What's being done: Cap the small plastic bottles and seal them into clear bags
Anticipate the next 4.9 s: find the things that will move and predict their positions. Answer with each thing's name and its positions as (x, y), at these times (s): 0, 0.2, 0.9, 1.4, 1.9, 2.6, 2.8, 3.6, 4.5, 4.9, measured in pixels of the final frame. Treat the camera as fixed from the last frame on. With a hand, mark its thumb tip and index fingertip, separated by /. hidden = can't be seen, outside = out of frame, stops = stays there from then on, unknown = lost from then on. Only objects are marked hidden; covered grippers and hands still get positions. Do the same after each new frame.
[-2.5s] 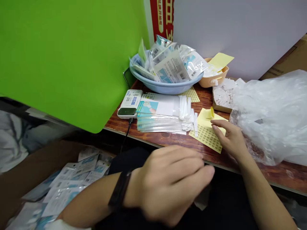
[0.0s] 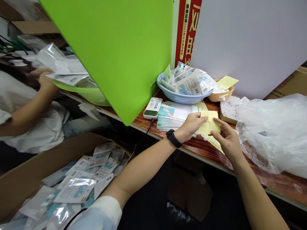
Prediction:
blank yellow backing paper: (209, 123) (215, 118) (211, 124) (212, 123) (213, 124) (218, 124) (215, 124) hidden hidden hidden
yellow sheet of small stickers: (215, 142) (215, 142) (215, 142) (215, 142) (215, 142) (215, 142) (215, 142) (220, 138) stops
left hand: (208, 118)/(209, 120) (207, 126)/(211, 121) (201, 119)/(208, 113) (200, 123)/(202, 121) (202, 122)/(203, 121) (213, 126)/(217, 125) (211, 126)/(212, 130) (210, 126)/(210, 128) (228, 154)/(224, 154) (233, 144)/(232, 144)
right hand: (210, 131)/(212, 119) (213, 127)/(221, 115) (215, 125)/(213, 121) (215, 124)/(214, 122) (215, 124)/(214, 122) (214, 127)/(216, 122) (215, 126)/(214, 122) (228, 126)/(224, 125) (233, 103)/(230, 99) (238, 92)/(243, 90)

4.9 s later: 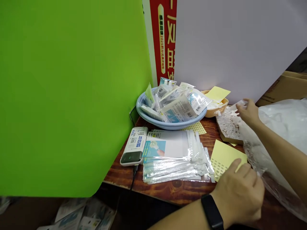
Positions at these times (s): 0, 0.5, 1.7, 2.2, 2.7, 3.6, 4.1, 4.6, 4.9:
bunch of small translucent plastic bottles: (242, 103) (252, 154) (218, 164) (221, 166) (219, 164) (215, 166) (215, 168) (211, 158) (213, 159)
left hand: (261, 194)/(257, 188) (251, 158)/(253, 149) (227, 167)/(217, 152) (230, 166)/(221, 154) (228, 165)/(223, 157) (220, 176)/(219, 162) (222, 175)/(217, 154) (213, 168)/(208, 145) (216, 167)/(209, 143)
right hand: (236, 105)/(240, 101) (260, 136)/(249, 142) (223, 127)/(225, 126) (232, 116)/(231, 116) (234, 119)/(231, 121) (232, 168)/(232, 163) (226, 178)/(229, 178) (243, 158)/(249, 148) (248, 166)/(245, 161)

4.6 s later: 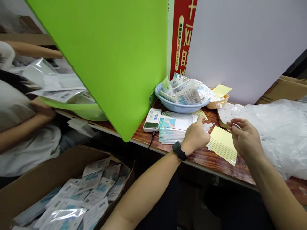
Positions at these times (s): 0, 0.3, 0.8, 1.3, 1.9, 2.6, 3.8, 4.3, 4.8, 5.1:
bunch of small translucent plastic bottles: (207, 128) (208, 129) (207, 131) (208, 134) (210, 135) (226, 143) (221, 143) (215, 132) (211, 135) (212, 138)
small translucent plastic bottle: hidden hidden hidden hidden hidden hidden hidden (233, 102) (240, 134) (231, 140)
left hand: (207, 134)/(206, 120) (209, 133)/(207, 119) (207, 134)/(207, 120) (210, 138)/(209, 122) (208, 138)/(210, 122) (222, 148)/(226, 134) (218, 151)/(220, 136) (214, 137)/(216, 124) (209, 140)/(212, 122) (211, 144)/(214, 126)
right hand: (228, 124)/(233, 120) (226, 120)/(228, 125) (211, 131)/(213, 130) (209, 134)/(209, 136) (207, 138)/(211, 141) (221, 103)/(223, 104) (222, 103)/(225, 104) (230, 103)/(231, 104) (230, 134)/(231, 132) (225, 141)/(223, 138)

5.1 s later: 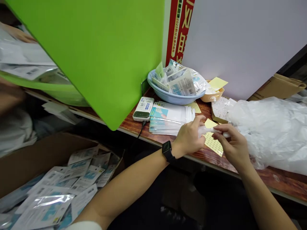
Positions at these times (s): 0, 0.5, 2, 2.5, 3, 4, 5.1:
bunch of small translucent plastic bottles: (202, 130) (205, 133) (203, 137) (204, 140) (202, 128) (205, 131) (206, 129)
small translucent plastic bottle: (221, 133) (214, 134) hidden hidden hidden hidden hidden
left hand: (200, 136)/(206, 118) (203, 137)/(209, 121) (204, 143)/(206, 133) (201, 141)/(210, 129) (199, 134)/(205, 116) (203, 135)/(212, 118) (206, 137)/(210, 115)
right hand: (214, 133)/(213, 131) (217, 124)/(215, 143) (210, 142)/(208, 138) (209, 135)/(211, 147) (215, 135)/(213, 133) (209, 138)/(205, 137) (206, 139)/(205, 137)

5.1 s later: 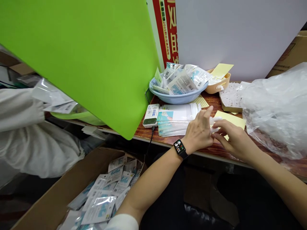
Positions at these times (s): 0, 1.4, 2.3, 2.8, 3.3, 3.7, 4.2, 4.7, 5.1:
bunch of small translucent plastic bottles: (213, 123) (211, 125) (213, 126) (215, 131) (213, 121) (207, 114) (205, 115) (197, 115) (190, 115)
left hand: (215, 130)/(213, 107) (209, 115)/(207, 120) (214, 116)/(213, 121) (221, 121)/(213, 125) (222, 123)/(219, 122) (208, 106)/(211, 108) (201, 104)/(208, 107) (194, 104)/(200, 107) (188, 106)/(194, 108)
right hand: (214, 133)/(213, 131) (215, 132)/(217, 130) (220, 129)/(224, 141) (219, 125)/(227, 142) (241, 127)/(239, 127) (215, 123)/(213, 123) (215, 123)/(213, 124) stops

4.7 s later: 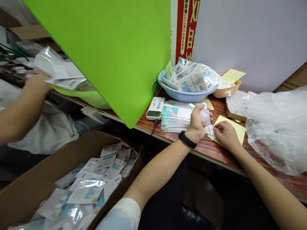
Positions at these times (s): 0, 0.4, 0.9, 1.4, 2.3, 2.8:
bunch of small translucent plastic bottles: (203, 116) (197, 115) (197, 116) (206, 119) stops
left hand: (203, 104)/(209, 109) (197, 105)/(203, 109) (197, 105)/(202, 109) (201, 107)/(210, 112) (200, 108)/(212, 113) (198, 108)/(208, 111)
right hand: (214, 128)/(214, 130) (216, 128)/(215, 129) (215, 128)/(217, 131) (214, 124)/(211, 125) (213, 124)/(210, 120) (212, 127)/(207, 111)

